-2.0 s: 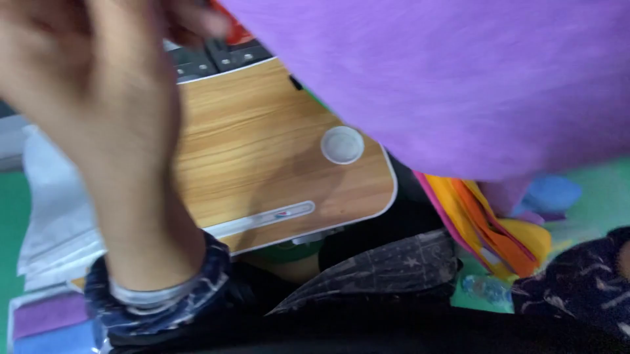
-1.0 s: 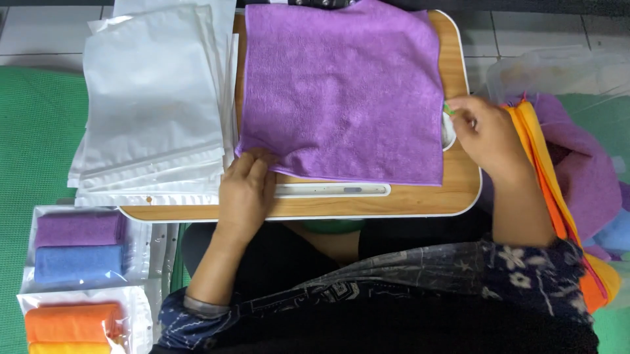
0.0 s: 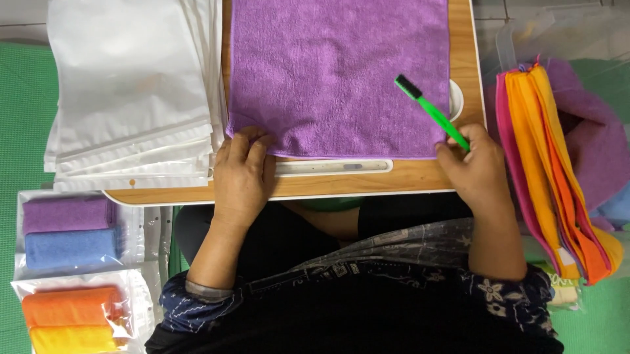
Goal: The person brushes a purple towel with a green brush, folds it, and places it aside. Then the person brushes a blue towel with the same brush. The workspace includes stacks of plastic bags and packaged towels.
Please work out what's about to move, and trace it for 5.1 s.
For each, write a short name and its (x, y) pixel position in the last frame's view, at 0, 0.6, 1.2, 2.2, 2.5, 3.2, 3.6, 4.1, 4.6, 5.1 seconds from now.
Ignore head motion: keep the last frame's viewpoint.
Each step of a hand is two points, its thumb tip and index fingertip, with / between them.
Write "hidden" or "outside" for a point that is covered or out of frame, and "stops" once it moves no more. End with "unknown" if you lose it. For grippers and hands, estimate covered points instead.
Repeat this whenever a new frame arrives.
purple towel: (339, 64) (354, 73) (361, 74) (361, 74) (361, 74) (333, 78) (339, 78) (347, 83) (351, 82) (344, 102)
green brush with black bristles: (436, 115) (466, 127) (384, 155) (405, 151) (374, 150) (410, 119) (487, 90) (511, 113) (498, 111) (495, 139)
left hand: (266, 153)/(271, 139) (290, 176)/(275, 162) (314, 151)/(288, 109) (310, 141)/(289, 99) (307, 133)/(280, 93) (305, 136)/(277, 93) (308, 136)/(282, 94) (307, 139)/(281, 96) (316, 145)/(288, 99) (336, 49)/(311, 13)
right hand: (441, 147)/(451, 145) (479, 156)/(474, 149) (410, 202)/(396, 174) (417, 197)/(418, 169) (396, 193)/(383, 169) (426, 169)/(421, 145) (483, 137)/(469, 113) (487, 143)/(492, 143) (462, 146)/(476, 136) (459, 174)/(471, 169)

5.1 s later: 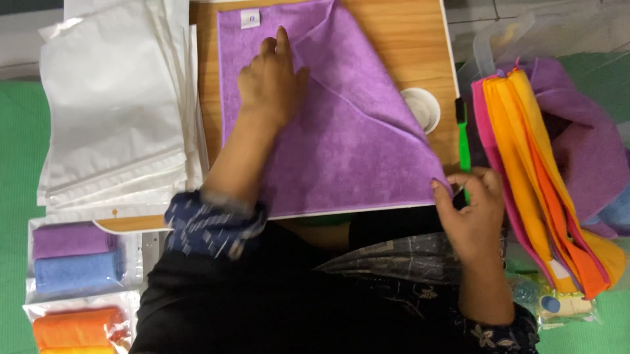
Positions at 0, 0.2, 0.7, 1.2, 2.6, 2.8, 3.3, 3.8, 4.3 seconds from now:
purple towel: (323, 118) (319, 120) (329, 111) (335, 101) (335, 101) (335, 101) (335, 101) (312, 110) (332, 104)
green brush with black bristles: (464, 149) (460, 155) (489, 156) (294, 159) (282, 137) (402, 99) (311, 108) (295, 100) (332, 61)
left hand: (307, 69)/(280, 38) (315, 37)/(304, 32) (376, 45)/(371, 17) (265, 128)/(246, 92) (268, 106)/(241, 70) (270, 109)/(239, 72) stops
right hand: (436, 185)/(447, 180) (433, 191)/(444, 188) (461, 189)/(463, 181) (332, 195)/(312, 176) (323, 175)/(300, 146) (416, 144)/(404, 113) (343, 161)/(322, 128) (344, 136)/(320, 110) (372, 102)/(355, 77)

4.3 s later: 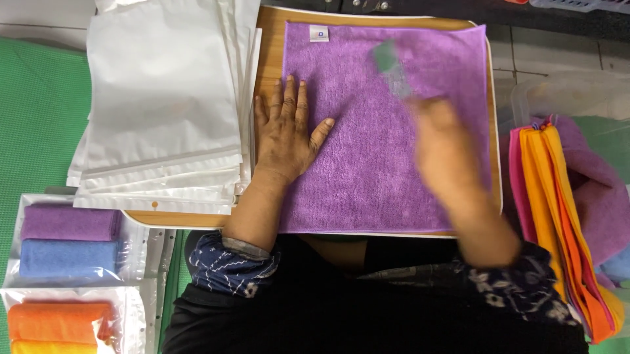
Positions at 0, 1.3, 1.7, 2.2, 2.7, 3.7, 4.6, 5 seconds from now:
green brush with black bristles: (399, 84) (483, 57) (443, 121) (355, 152) (485, 139) (432, 186) (496, 212) (438, 187)
left hand: (334, 121)/(304, 82) (332, 123)/(305, 82) (334, 123)/(307, 82) (337, 143)/(309, 99) (339, 142)/(313, 99) stops
right hand: (430, 129)/(418, 102) (488, 94)/(479, 65) (460, 162)/(447, 131) (385, 192)/(371, 172) (487, 185)/(482, 158) (444, 216)/(438, 217) (496, 255)/(495, 229) (450, 221)/(442, 218)

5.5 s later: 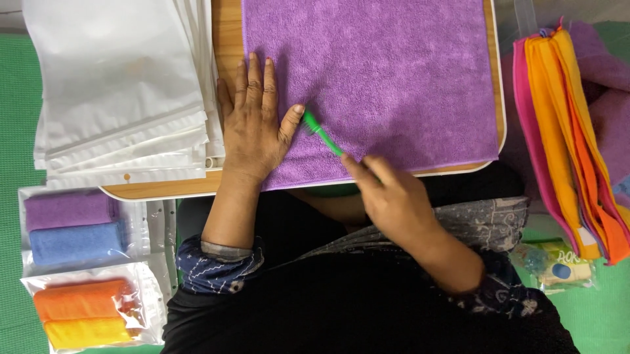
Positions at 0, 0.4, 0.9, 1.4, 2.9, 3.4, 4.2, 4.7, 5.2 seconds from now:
green brush with black bristles: (334, 147) (463, 87) (477, 72) (381, 75) (333, 63) (384, 7) (378, 2) (349, 63) (406, 51)
left hand: (303, 107)/(270, 59) (303, 108)/(268, 60) (302, 110)/(266, 62) (301, 110)/(264, 62) (309, 68)/(271, 22) (310, 70)/(272, 23) (310, 70)/(274, 23) (310, 71)/(275, 25) (304, 67)/(271, 24)
right hand: (371, 173)/(352, 153) (468, 129)/(464, 117) (485, 115)/(476, 82) (396, 110)/(397, 110) (378, 99)/(355, 66) (425, 56)/(400, 21) (412, 41)/(392, 13) (394, 96)/(372, 62) (437, 104)/(416, 70)

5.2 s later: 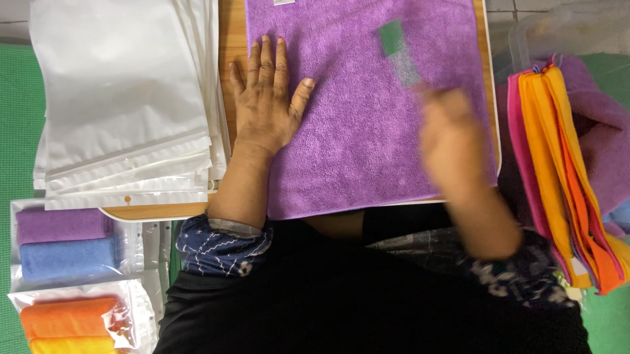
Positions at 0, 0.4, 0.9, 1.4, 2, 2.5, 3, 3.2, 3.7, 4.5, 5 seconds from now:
green brush with black bristles: (407, 71) (462, 89) (371, 128) (346, 145) (365, 101) (472, 69) (427, 41) (426, 39) (465, 20) (477, 29) (481, 99)
left hand: (311, 82)/(281, 41) (307, 79)/(279, 40) (307, 79)/(279, 39) (307, 79)/(281, 40) (296, 74)/(272, 35) (298, 75)/(272, 36) (298, 77)/(271, 38) (301, 79)/(273, 39) stops
right hand: (435, 120)/(416, 88) (477, 130)/(463, 102) (397, 173)/(384, 140) (383, 178)/(369, 152) (394, 144)/(378, 112) (472, 98)/(467, 85) (449, 85)/(429, 51) (442, 71)/(423, 50) (482, 52)/(462, 23) (487, 59)/(476, 28) (496, 141)/(484, 111)

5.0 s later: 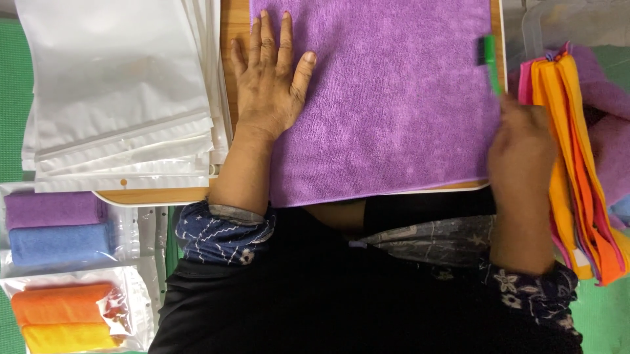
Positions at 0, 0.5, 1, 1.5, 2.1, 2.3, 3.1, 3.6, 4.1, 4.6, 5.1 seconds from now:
purple towel: (377, 76) (377, 76) (377, 76) (377, 76) (377, 76) (377, 76) (366, 67) (367, 93) (371, 56) (368, 62) (394, 32)
green brush with black bristles: (494, 81) (415, 114) (348, 153) (466, 128) (488, 149) (371, 182) (482, 144) (601, 116) outside outside outside
left hand: (310, 58)/(285, 15) (312, 58)/(286, 14) (313, 130)/(287, 77) (309, 133)/(281, 79) (308, 132)/(280, 78) (307, 132)/(280, 79) (275, 191)/(274, 182) (243, 181)/(237, 175) outside (244, 11)/(245, 10) outside
right hand: (508, 125)/(497, 93) (438, 158)/(426, 127) (387, 185)/(371, 164) (473, 178)/(469, 148) (491, 196)/(485, 166) (412, 214)/(396, 197) (491, 164)/(491, 160) (585, 150)/(588, 136) outside outside outside

